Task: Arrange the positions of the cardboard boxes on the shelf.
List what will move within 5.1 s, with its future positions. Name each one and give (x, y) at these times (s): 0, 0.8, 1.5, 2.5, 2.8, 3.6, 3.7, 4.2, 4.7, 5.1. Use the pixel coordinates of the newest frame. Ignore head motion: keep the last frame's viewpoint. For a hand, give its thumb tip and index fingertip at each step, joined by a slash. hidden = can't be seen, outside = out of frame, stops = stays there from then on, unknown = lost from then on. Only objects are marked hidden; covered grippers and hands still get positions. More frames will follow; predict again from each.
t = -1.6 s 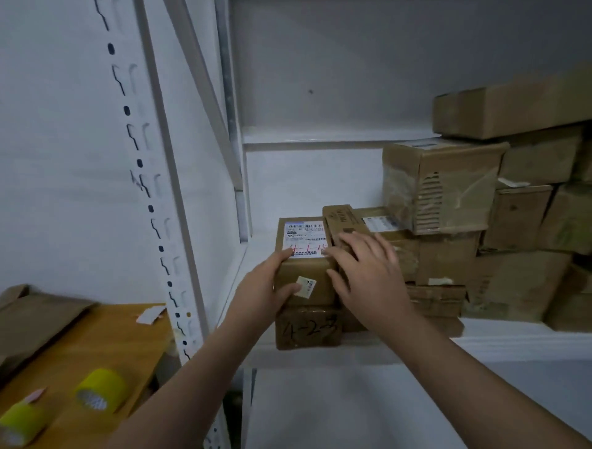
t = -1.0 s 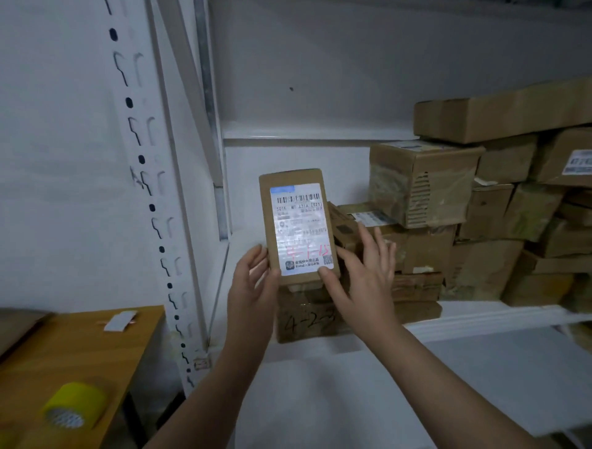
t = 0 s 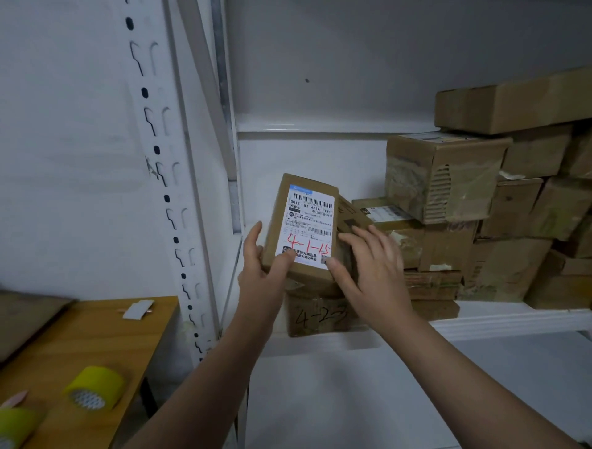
small cardboard box marked 4-1-15 in red: (303, 231) (252, 259) (259, 299) stops
long MIORIO cardboard box marked 4-1-6: (350, 222) (319, 252) (320, 255) (307, 222) (318, 206) (317, 220) (311, 226) (250, 254) (250, 246) (260, 265)
cardboard box marked 4-2-3 in black: (319, 313) (319, 313) (319, 313) (319, 313) (319, 313) (319, 313) (319, 313) (319, 313) (319, 313) (322, 286)
left hand: (290, 249)/(267, 220) (241, 276)/(215, 248) (279, 324)/(274, 290) (300, 250)/(285, 235) (323, 243)/(262, 206) (303, 256)/(298, 225) (319, 299)/(305, 249) (251, 289)/(255, 250) (253, 283)/(262, 240) (300, 299)/(297, 306)
right hand: (332, 254)/(340, 236) (314, 282)/(304, 247) (307, 291)/(311, 261) (356, 239)/(360, 238) (375, 235)/(371, 224) (334, 252)/(342, 227) (329, 247)/(334, 226) (280, 272)/(273, 251) (337, 292)/(335, 281) (332, 307)/(341, 286)

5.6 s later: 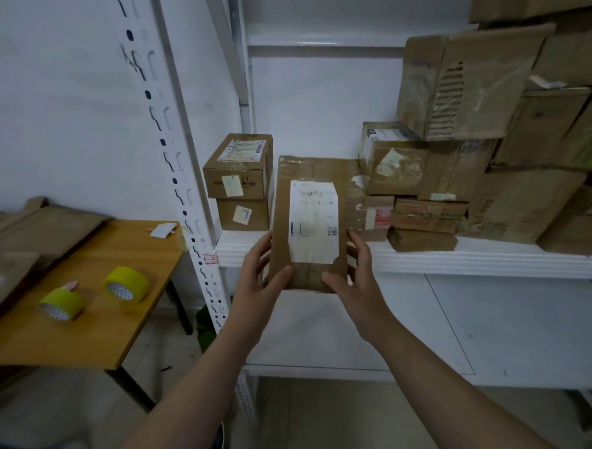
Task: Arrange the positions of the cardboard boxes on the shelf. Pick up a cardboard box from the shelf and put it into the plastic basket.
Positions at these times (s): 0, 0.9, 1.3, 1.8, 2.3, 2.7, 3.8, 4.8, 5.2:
cardboard box marked 4-2-3 in black: (312, 222) (323, 167) (276, 107) (239, 130) (245, 127) (237, 134) stops
large flat cardboard box with 220 label: (527, 9) (527, 9) (527, 9) (527, 9) (527, 9) (527, 9) outside outside (466, 44)
left hand: (294, 264)/(277, 231) (318, 235)/(277, 181) (240, 147)/(232, 104) (209, 165)/(209, 126) (234, 146)/(232, 119) (310, 132)/(314, 100) (582, 9)/outside outside (427, 10)/outside
right hand: (320, 271)/(343, 233) (318, 257)/(368, 178) (274, 154)/(297, 99) (245, 146)/(256, 109) (271, 128)/(282, 85) (371, 104)/(372, 77) outside unknown

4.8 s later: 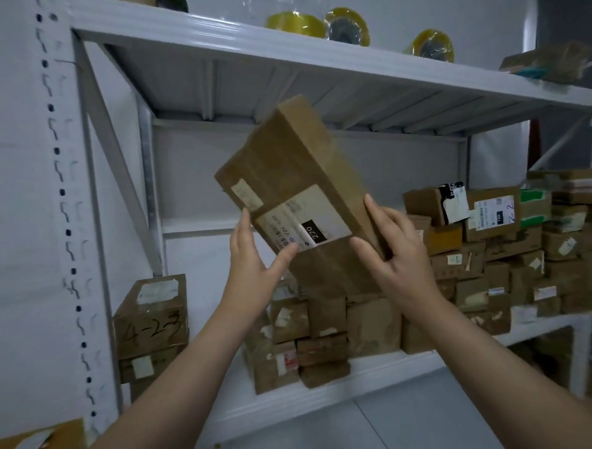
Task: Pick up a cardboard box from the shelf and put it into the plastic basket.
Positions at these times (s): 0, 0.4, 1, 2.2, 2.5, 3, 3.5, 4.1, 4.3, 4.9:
large flat cardboard box with 220 label: (303, 199) (298, 260) (328, 334) (326, 363) (376, 427) outside outside outside outside outside
left hand: (297, 241)/(249, 200) (264, 283)/(241, 247) (294, 318)/(294, 282) (294, 382)/(225, 340) (324, 432)/(291, 388) outside/(514, 432) outside outside outside outside
right hand: (350, 238)/(367, 191) (347, 279)/(356, 252) (389, 318)/(400, 276) (403, 364)/(426, 345) (447, 443)/(481, 413) outside outside outside outside outside

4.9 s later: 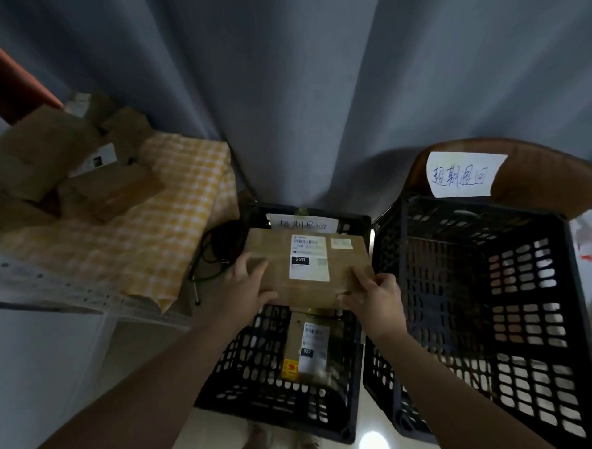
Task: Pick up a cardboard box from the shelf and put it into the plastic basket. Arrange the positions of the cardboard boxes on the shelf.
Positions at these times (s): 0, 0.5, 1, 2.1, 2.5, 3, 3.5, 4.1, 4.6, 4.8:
large flat cardboard box with 220 label: (307, 267) (309, 251) (299, 252) (289, 298) (289, 298) hidden hidden hidden hidden hidden
left hand: (275, 290)/(265, 255) (284, 265)/(282, 246) (283, 272)/(292, 255) (193, 448)/(158, 385) unknown
right hand: (339, 295)/(356, 267) (331, 276)/(330, 252) (317, 281)/(322, 261) (295, 403)/(291, 331) unknown

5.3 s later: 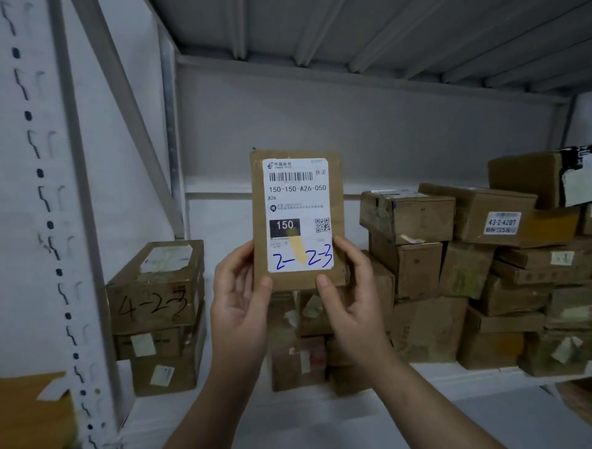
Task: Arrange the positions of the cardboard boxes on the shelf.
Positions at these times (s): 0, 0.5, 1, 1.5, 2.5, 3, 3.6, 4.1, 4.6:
torn cardboard box marked 2-2-3 in blue: (298, 219) (243, 282) (241, 359) (227, 339) (224, 330) (228, 353) stops
small taped cardboard box with 15H label: (316, 312) (316, 312) (316, 312) (316, 312) (304, 289) (302, 312) (302, 307) (281, 318) (273, 274)
left hand: (266, 279)/(253, 242) (226, 321)/(228, 283) (218, 368)/(221, 338) (222, 392)/(231, 346) (261, 360)/(261, 330) (245, 294)/(244, 285) (262, 332)/(239, 301) (235, 352)/(209, 323) (211, 297)/(188, 267)
right hand: (322, 274)/(335, 232) (268, 315)/(269, 279) (260, 364)/(260, 333) (251, 349)/(251, 334) (295, 314)/(314, 293) (326, 346)/(339, 314) (326, 360)/(368, 282) (315, 366)/(350, 288) (310, 341)/(347, 254)

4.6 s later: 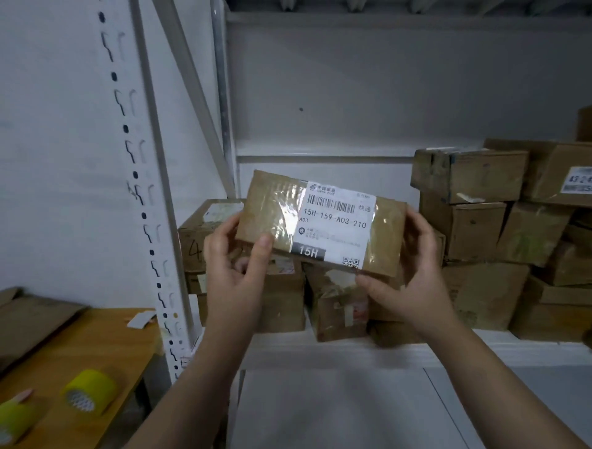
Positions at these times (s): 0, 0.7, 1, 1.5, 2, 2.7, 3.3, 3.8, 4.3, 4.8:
small taped cardboard box with 15H label: (322, 223) (223, 194) (213, 200) (210, 198) stops
cardboard box with 070 label and red stickers: (337, 304) (337, 304) (337, 304) (337, 304) (321, 292) (363, 308) (414, 289) (428, 283) (407, 267) (383, 249)
left hand: (269, 236)/(248, 210) (169, 226)/(171, 201) (175, 232)/(176, 209) (190, 246)/(192, 223) (314, 317)/(316, 298) (375, 351)/(330, 330) (365, 338)/(340, 299) (319, 277)/(306, 259) (327, 279)/(298, 251) (343, 336)/(298, 252)
right hand: (357, 282)/(397, 205) (197, 205)/(239, 168) (213, 193)/(220, 166) (240, 223)/(243, 190) (362, 316)/(361, 296) (394, 325)/(367, 322) (374, 336)/(360, 298) (426, 282)/(433, 246) (413, 254)/(427, 247) (387, 220)/(373, 220)

